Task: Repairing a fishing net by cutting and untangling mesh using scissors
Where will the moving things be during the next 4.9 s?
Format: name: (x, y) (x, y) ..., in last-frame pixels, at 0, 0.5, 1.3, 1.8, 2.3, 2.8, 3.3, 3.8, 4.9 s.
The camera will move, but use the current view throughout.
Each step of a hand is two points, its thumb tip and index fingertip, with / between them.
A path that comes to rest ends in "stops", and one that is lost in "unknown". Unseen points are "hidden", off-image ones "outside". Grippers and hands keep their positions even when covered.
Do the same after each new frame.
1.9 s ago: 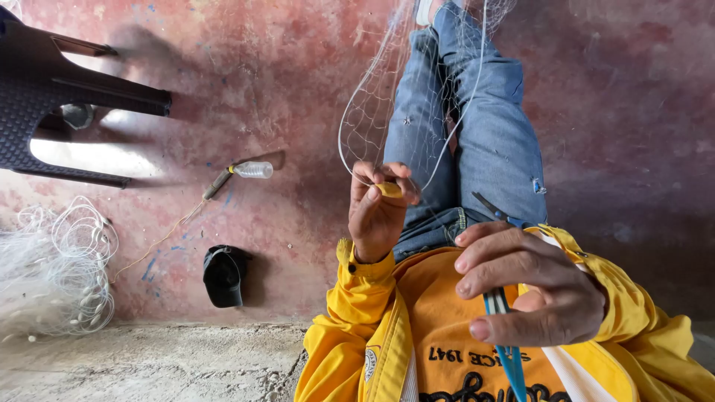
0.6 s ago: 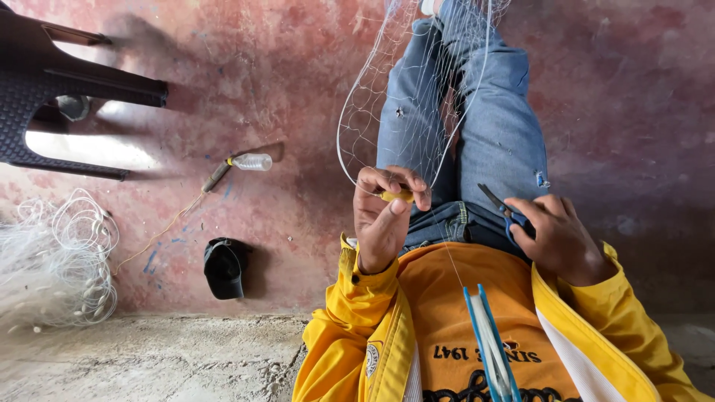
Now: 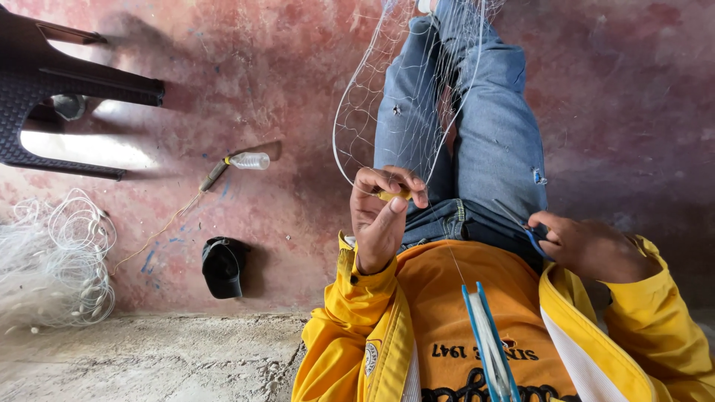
white fishing net with yellow floats: (404, 104) (419, 102) (425, 104) (406, 100) (399, 94) (387, 90) (383, 85) (395, 75) (446, 30)
blue-handled scissors: (530, 231) (493, 196) (488, 188) (516, 194) (546, 211) (543, 201) (538, 196) (542, 210) (542, 210)
teal netting needle with line: (489, 344) (489, 344) (489, 344) (489, 344) (489, 344) (489, 344) (489, 344) (509, 361) (604, 136)
left hand: (402, 197)/(392, 194) (412, 200)/(404, 196) (414, 203)/(413, 193) (378, 179)/(378, 170) (370, 175)/(372, 168) (350, 169)/(350, 163) (342, 171)/(343, 163) (357, 171)/(358, 162) (276, 111)/(276, 102)
right hand: (543, 245)/(534, 233) (498, 198)/(495, 179) (495, 185)/(484, 170) (514, 220)/(517, 183) (541, 225)/(544, 196) (538, 210)/(538, 191) (538, 209)/(541, 184) (534, 385)/(473, 381) (612, 105)/(597, 109)

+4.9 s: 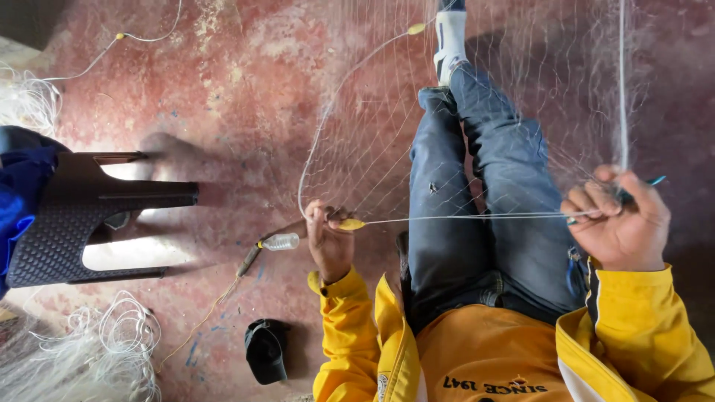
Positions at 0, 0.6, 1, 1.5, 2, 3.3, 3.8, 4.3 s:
white fishing net with yellow floats: (458, 134) (510, 126) (521, 122) (549, 113) (503, 111) (463, 125) (462, 116) (466, 131)
teal netting needle with line: (621, 198) (662, 207) (672, 206) (672, 195) (645, 186) hidden hidden (713, 180)
left hand: (319, 213)/(319, 205) (314, 221)/(328, 213) (334, 234)/(386, 182) (349, 215)/(410, 201) (350, 216)/(391, 202) (306, 206)/(301, 206) (292, 191)/(295, 184) (254, 222)/(253, 213)
right hand: (621, 178)/(608, 180) (667, 193)/(670, 194) (684, 184)/(686, 189) (713, 178)/(704, 185) (666, 164)/(666, 169) unknown

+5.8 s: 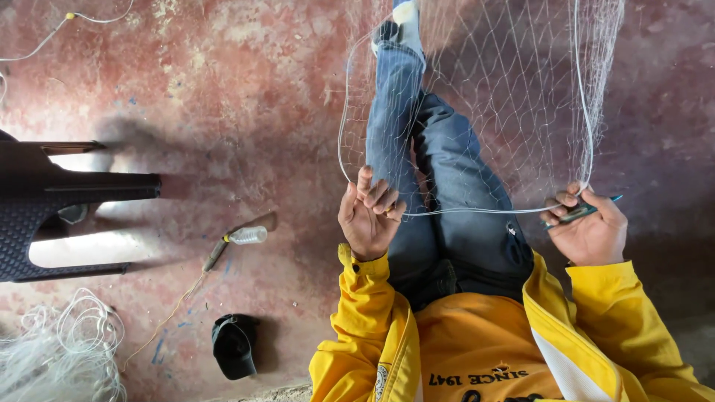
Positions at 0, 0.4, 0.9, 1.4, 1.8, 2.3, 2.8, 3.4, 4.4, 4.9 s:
white fishing net with yellow floats: (475, 117) (452, 126) (334, 128) (337, 138) (358, 142) (380, 142) (407, 131) (412, 140) (378, 132) (389, 131)
blue-handled scissors: (515, 245) (515, 245) (513, 241) (514, 241) (560, 272) (503, 208) (479, 217) (521, 268) (477, 257) (455, 254)
teal netting needle with line: (583, 211) (580, 206) (542, 243) (537, 243) (598, 266) (535, 200) (509, 212) (533, 239) (526, 224) (510, 227)
left hand: (355, 185)/(367, 175) (385, 210)/(392, 204) (330, 221)/(338, 221) (312, 222)/(318, 224) (339, 220)/(345, 223) (367, 229)/(373, 228) (397, 228)/(418, 193) (393, 250)/(402, 246) (373, 235)/(376, 237) (380, 237)/(381, 241)
right hand: (583, 195)/(578, 194) (561, 193)/(554, 192) (516, 257)/(518, 241) (522, 261)/(522, 248) (574, 283)/(564, 269) (491, 233)/(494, 187) (444, 222)/(457, 197) (461, 245)/(476, 223) (464, 221)/(479, 202) (463, 204)/(469, 190)

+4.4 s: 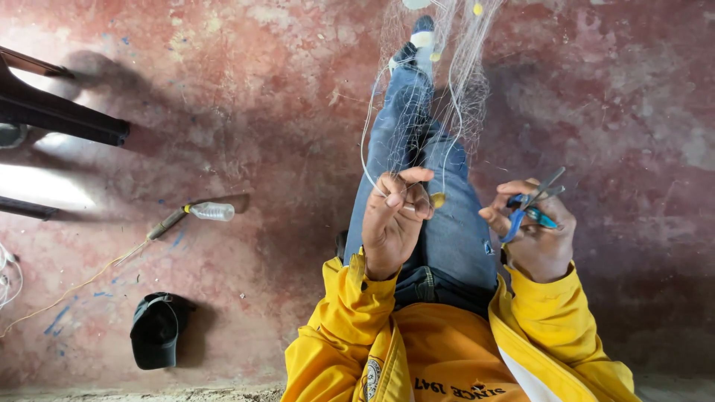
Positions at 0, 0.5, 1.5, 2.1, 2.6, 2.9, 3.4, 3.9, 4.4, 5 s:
white fishing net with yellow floats: (430, 100) (442, 100) (453, 104) (449, 104) (461, 99) (462, 99) (488, 115) (496, 115) (479, 116) (461, 118)
blue-handled scissors: (525, 207) (508, 194) (493, 194) (491, 191) (546, 167) (535, 175) (552, 201) (551, 215) (582, 218) (497, 233)
teal netting needle with line: (537, 216) (526, 213) (518, 216) (516, 215) (560, 180) (547, 194) (559, 196) (546, 204) (579, 236) (514, 249)
left hand: (396, 198)/(396, 202) (404, 201)/(401, 207) (420, 216)/(417, 218) (416, 215)/(414, 216) (417, 209)/(416, 220) (407, 204)/(404, 213) (391, 202)/(400, 213) (401, 205)/(407, 209) (396, 209)/(398, 216) (392, 210)/(392, 219)
right hand: (479, 206)/(498, 189) (485, 188)/(497, 172) (489, 180)/(494, 167) (494, 178)/(489, 170) (488, 168)/(524, 163) (475, 163)/(489, 168) (506, 175)/(524, 175) (508, 181)/(526, 182) (503, 199)/(534, 186) (466, 235)/(480, 211)

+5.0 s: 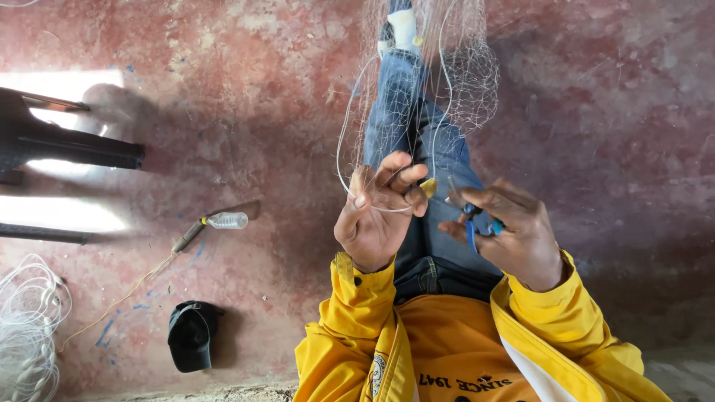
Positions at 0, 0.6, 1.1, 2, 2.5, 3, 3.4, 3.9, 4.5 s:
white fishing net with yellow floats: (422, 98) (425, 109) (425, 105) (422, 108) (418, 105) (429, 93) (409, 96) (439, 89) (421, 78)
blue-handled scissors: (467, 212) (483, 190) (483, 185) (483, 178) (484, 179) (471, 169) (493, 217) (495, 240) (472, 222)
teal netting needle with line: (493, 227) (514, 213) (513, 210) (509, 203) (511, 204) (490, 177) (508, 224) (511, 245) (488, 226)
left hand: (365, 199)/(367, 208) (374, 216)/(376, 222) (377, 218)/(378, 224) (376, 211)/(380, 217) (380, 209)/(384, 216) (348, 216)/(360, 209) (320, 201)/(335, 207) (337, 182)/(357, 195) (336, 158)/(351, 173)
right hand: (445, 217)/(454, 191) (487, 179)/(482, 164) (494, 167)/(484, 158) (485, 159)/(483, 153) (497, 165)/(482, 160) (457, 196)/(440, 156) (474, 244)/(464, 210) (476, 266)/(469, 226) (455, 252)/(447, 207)

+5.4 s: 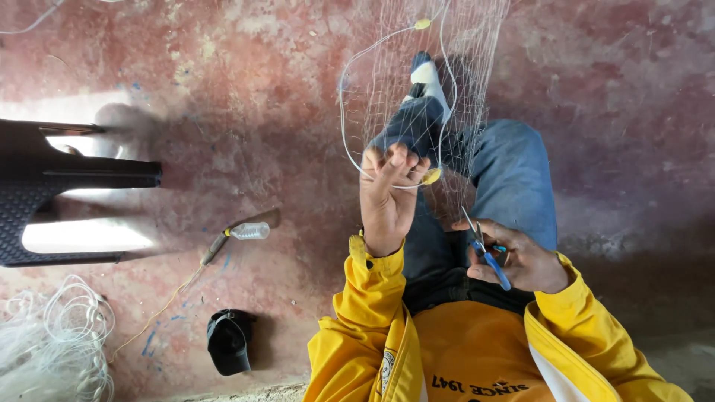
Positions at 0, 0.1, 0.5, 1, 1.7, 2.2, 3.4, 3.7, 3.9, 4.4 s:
white fishing net with yellow floats: (425, 98) (435, 104) (479, 119) (477, 133) (476, 130) (474, 150) (488, 151) (491, 158) (487, 160) (472, 168)
blue-handled scissors: (480, 246) (488, 251) (523, 264) (525, 270) (517, 266) (526, 266) (548, 271) (555, 266) (602, 255) (603, 294)
teal netting needle with line: (498, 248) (507, 254) (539, 269) (545, 275) (534, 269) (542, 270) (565, 276) (575, 270) (623, 265) (644, 291)
left hand: (400, 161)/(383, 170) (410, 162)/(394, 162) (442, 175)/(454, 171) (448, 205)/(441, 194) (459, 205)/(446, 193) (453, 214)/(441, 202) (457, 222)/(456, 208) (479, 229)/(465, 222) (475, 233)/(462, 224) (469, 247)/(451, 236)
right hand: (468, 276)/(455, 223) (478, 282)/(464, 230) (507, 294)/(494, 244) (511, 298)/(502, 246) (501, 291)/(494, 243) (510, 293)/(501, 245) (529, 297)/(519, 251) (539, 296)/(522, 247) (577, 284)/(569, 219) (584, 328)/(561, 277)

